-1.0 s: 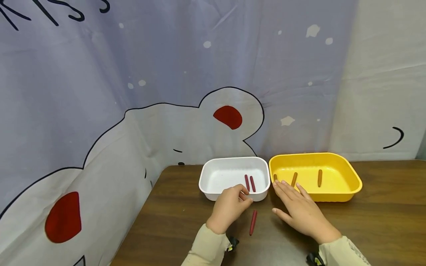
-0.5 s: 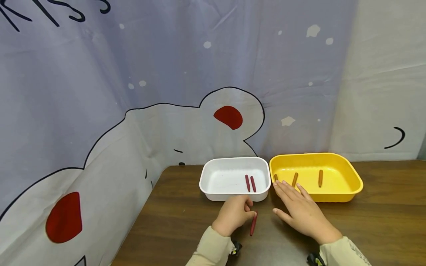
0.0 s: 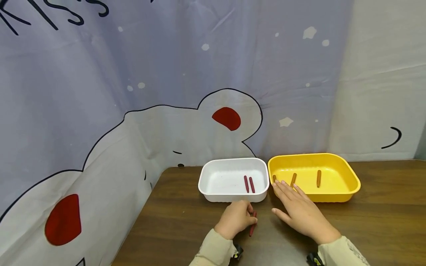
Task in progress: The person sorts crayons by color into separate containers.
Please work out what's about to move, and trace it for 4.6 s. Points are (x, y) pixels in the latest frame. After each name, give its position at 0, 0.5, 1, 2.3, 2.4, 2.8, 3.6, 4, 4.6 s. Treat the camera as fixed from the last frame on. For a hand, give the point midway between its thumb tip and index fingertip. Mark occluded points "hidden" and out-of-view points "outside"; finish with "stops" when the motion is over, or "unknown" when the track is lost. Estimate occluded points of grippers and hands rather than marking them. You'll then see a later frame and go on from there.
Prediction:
dark red crayon: (253, 224) (253, 224) (253, 217) (240, 193) (237, 190) (231, 176) (231, 183) stops
left hand: (250, 216) (251, 219) (248, 217) (239, 186) (236, 182) (230, 170) (229, 180) (225, 182) unknown

